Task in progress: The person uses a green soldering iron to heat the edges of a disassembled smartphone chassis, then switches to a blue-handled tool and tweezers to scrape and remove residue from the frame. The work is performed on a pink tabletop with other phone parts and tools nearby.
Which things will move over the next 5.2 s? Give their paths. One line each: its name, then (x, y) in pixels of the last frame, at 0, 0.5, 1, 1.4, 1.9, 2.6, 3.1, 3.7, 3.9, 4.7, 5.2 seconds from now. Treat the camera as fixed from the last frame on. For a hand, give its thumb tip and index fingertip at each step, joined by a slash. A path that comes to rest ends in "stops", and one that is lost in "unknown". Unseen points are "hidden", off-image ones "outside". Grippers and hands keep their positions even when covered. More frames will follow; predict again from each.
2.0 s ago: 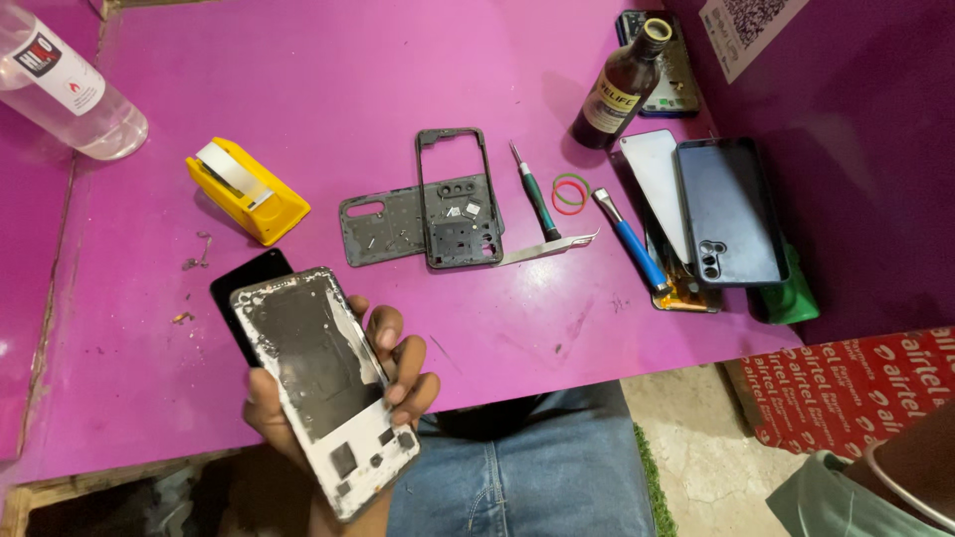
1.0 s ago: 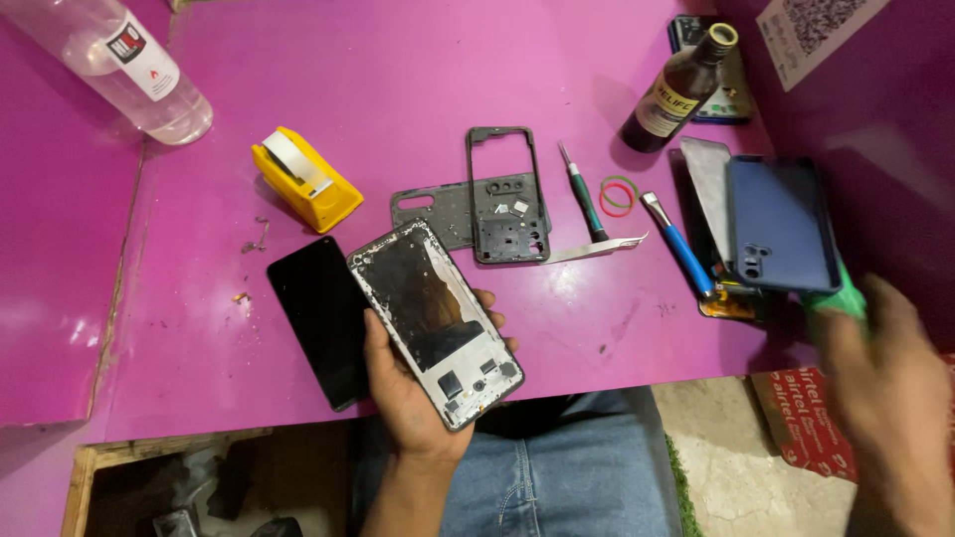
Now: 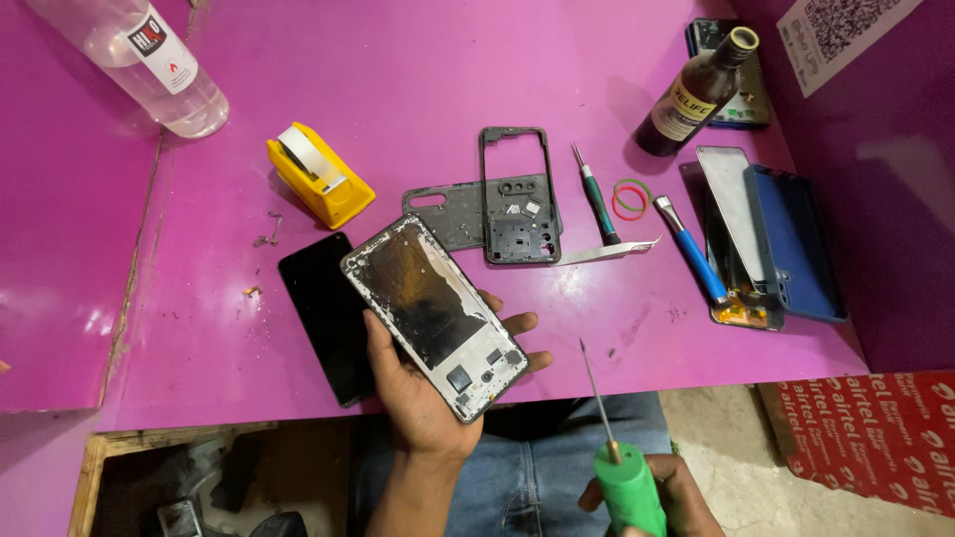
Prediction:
green soldering iron tool: (631, 492) (606, 491) (621, 482) (618, 469) (616, 465) (617, 468) (623, 470) (612, 465) stops
left hand: (363, 318)/(456, 276) (366, 314)/(474, 283) (367, 314)/(475, 279) (367, 311)/(477, 278) (363, 313)/(476, 277) (359, 317)/(468, 282) (362, 310)/(473, 282) (363, 309)/(475, 277) (362, 310)/(473, 278) (359, 311)/(471, 275) (359, 312)/(465, 278)
right hand: (622, 526)/(617, 465) (612, 508)/(611, 463) (635, 500)/(627, 457) (615, 483)/(617, 442) (612, 474)/(618, 434) (618, 487)/(619, 436) (624, 493)/(624, 440) (613, 483)/(615, 432) (610, 482)/(611, 433) stops

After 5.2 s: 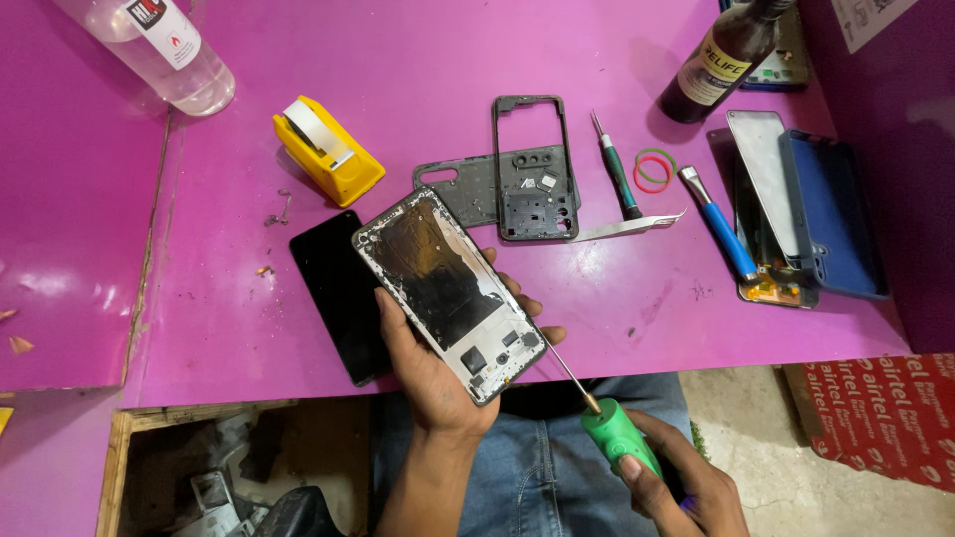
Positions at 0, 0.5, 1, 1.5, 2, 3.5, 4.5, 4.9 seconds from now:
smartphone chassis with glue residue: (449, 295) (441, 299) (431, 299) (439, 295) (438, 292) (427, 317) (428, 330) (428, 318)
green soldering iron tool: (622, 442) (650, 468) (622, 493) (664, 449) (759, 263) (725, 268) stops
curved metal tweezers: (630, 227) (630, 227) (630, 227) (630, 227) (630, 227) (579, 426) (621, 393) (626, 283)
left hand: (372, 291)/(479, 256) (363, 304)/(472, 256) (359, 326)/(462, 254) (365, 319)/(467, 250) (365, 313)/(469, 249) (387, 381)/(439, 278) (393, 400)/(441, 289) (386, 380)/(444, 278)
right hand: (626, 460)/(625, 413) (662, 485)/(660, 450) (621, 501)/(623, 457) (663, 470)/(651, 413) (725, 272)/(797, 239) (564, 434)/(575, 412) (608, 398)/(622, 376) (623, 338)/(666, 294)

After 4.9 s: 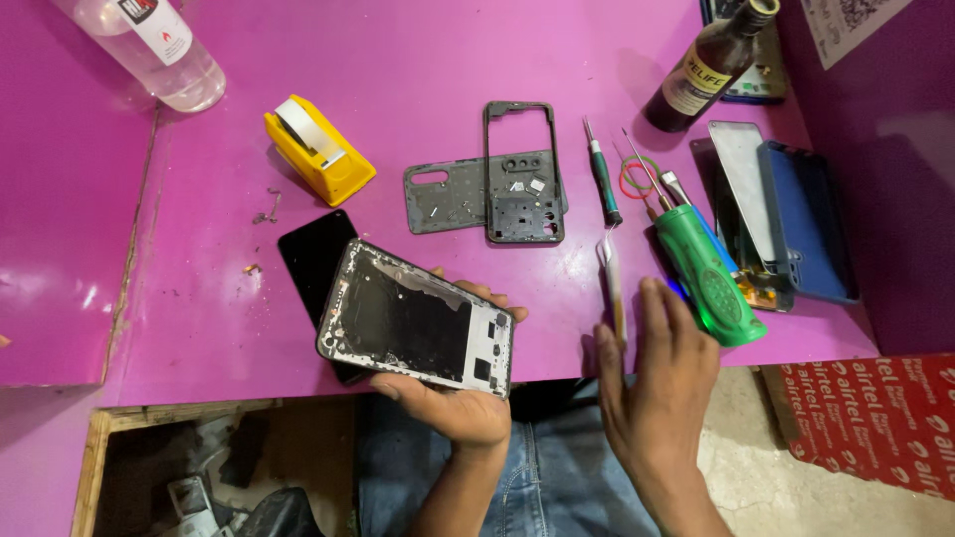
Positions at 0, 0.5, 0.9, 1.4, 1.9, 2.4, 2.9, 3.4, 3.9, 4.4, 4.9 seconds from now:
smartphone chassis with glue residue: (416, 319) (425, 299) (424, 284) (403, 304) (398, 313) (393, 315) (395, 316) (379, 393) (378, 393) (375, 394) (371, 378)
green soldering iron tool: (706, 273) (708, 243) (662, 444) (601, 495) (594, 489) (590, 485) (591, 482) (577, 496) (557, 501) (550, 489) (550, 490)
curved metal tweezers: (612, 286) (619, 257) stops
left hand: (373, 380)/(433, 279) (363, 343)/(451, 259) (355, 327)/(447, 240) (341, 363)/(418, 254) (340, 377)/(418, 259) (339, 378)/(415, 261) (338, 378)/(414, 261) (355, 475)/(392, 301) (353, 476)/(398, 301) (352, 479)/(397, 303) (336, 463)/(392, 295)
right hand: (609, 341)/(650, 297) (694, 260)/(735, 223) (672, 436)/(627, 421) (623, 491)/(609, 466) (615, 486)/(602, 456) (610, 485)/(598, 454) (612, 483)/(602, 450) (597, 497)/(575, 461) (581, 500)/(567, 477) (576, 491)/(560, 461) (575, 493)/(559, 462)

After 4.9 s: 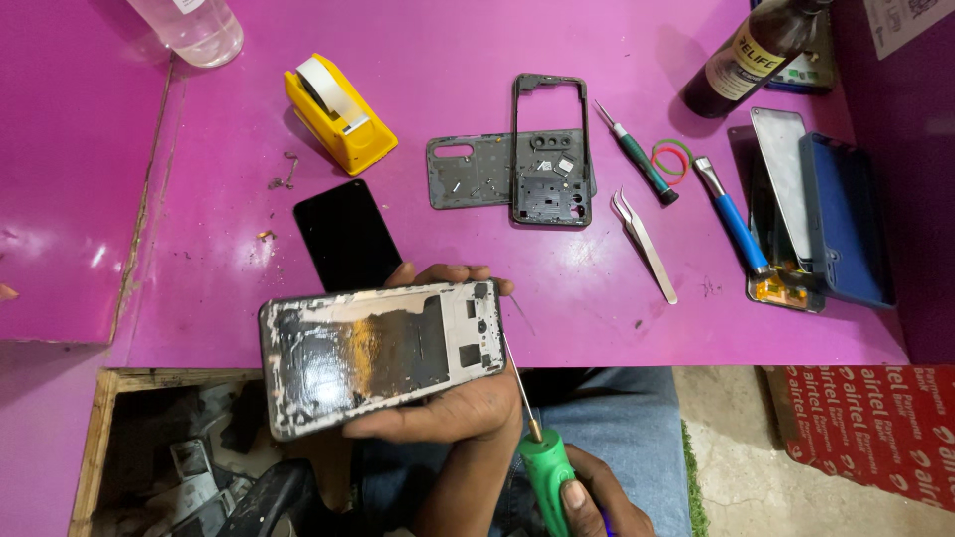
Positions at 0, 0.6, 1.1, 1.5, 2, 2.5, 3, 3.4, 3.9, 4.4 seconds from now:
smartphone chassis with glue residue: (382, 355) (396, 307) (398, 308) (416, 274) (447, 247) (443, 259) (444, 264) stops
green soldering iron tool: (551, 476) (562, 476) (567, 476) (595, 457) (641, 426) (631, 419) (623, 413) (617, 413) stops
left hand: (343, 437)/(406, 271) (337, 371)/(436, 248) (334, 367)/(437, 251) (334, 301)/(468, 228) (363, 240)/(492, 216) (356, 253)/(477, 218) (356, 260)/(478, 224) stops
right hand: (576, 481)/(561, 449) (582, 472)/(571, 438) (585, 464)/(574, 435) (607, 460)/(606, 420) (642, 442)/(654, 400) (634, 435)/(646, 394) (625, 429)/(637, 388) (621, 424)/(630, 388) (614, 421)/(622, 383) (614, 427)/(623, 385)

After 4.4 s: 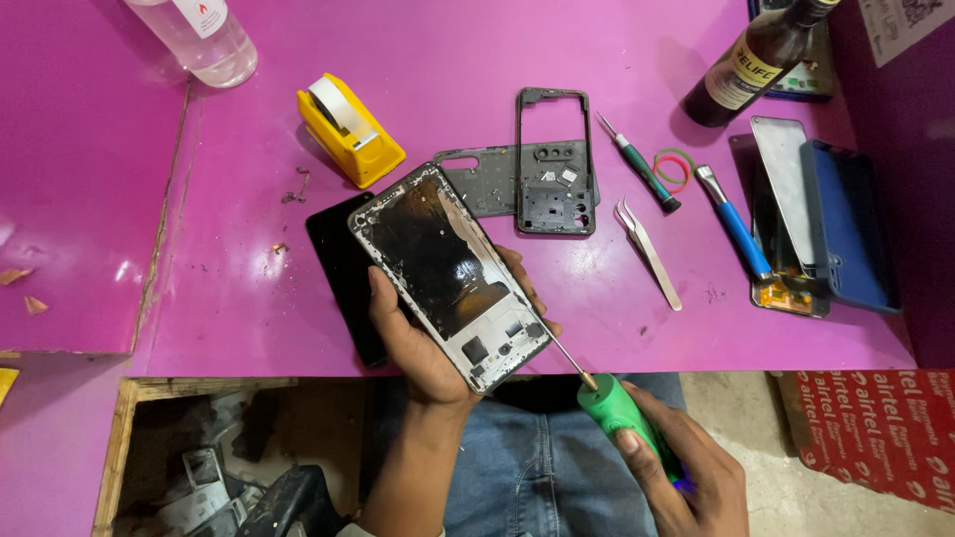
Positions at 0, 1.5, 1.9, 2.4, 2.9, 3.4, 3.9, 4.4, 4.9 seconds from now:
smartphone chassis with glue residue: (449, 279) (452, 277) (458, 280) (473, 286) (480, 289) stops
green soldering iron tool: (619, 419) (620, 409) (617, 403) (613, 385) (609, 372) (604, 372) (605, 375) (603, 371) (603, 363)
left hand: (363, 270)/(486, 240) (366, 272)/(478, 233) (376, 275)/(491, 239) (402, 280)/(494, 246) (410, 284)/(514, 251) (405, 285)/(493, 249) (407, 286)/(497, 254) (405, 289)/(479, 254) (410, 288)/(509, 258)
right hand: (622, 433)/(630, 391) (624, 423)/(632, 383) (621, 414)/(630, 374) (618, 396)/(627, 356) (612, 385)/(621, 347) (610, 384)/(616, 347) (613, 389)/(616, 349) (611, 385)/(615, 349) (609, 377)/(614, 342)

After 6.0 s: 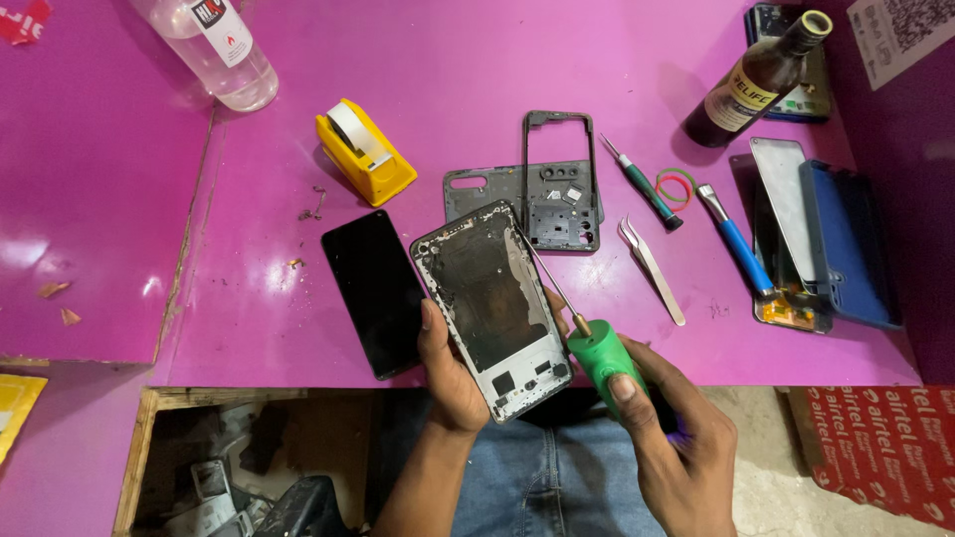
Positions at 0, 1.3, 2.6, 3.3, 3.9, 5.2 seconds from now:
smartphone chassis with glue residue: (491, 309) (520, 322) (496, 366) (485, 371) (483, 374) (479, 382)
green soldering iron tool: (607, 365) (677, 355) (635, 404) (684, 406) (702, 392) (700, 402)
left hand: (423, 300)/(513, 277) (450, 287)/(583, 307) (466, 374)/(520, 241) (439, 321)/(553, 258) (444, 318)/(565, 277) (446, 329)/(570, 292)
right hand: (618, 380)/(624, 345) (682, 370)/(698, 327) (640, 417)/(648, 381) (682, 424)/(695, 375) (696, 410)/(717, 364) (696, 422)/(712, 371)

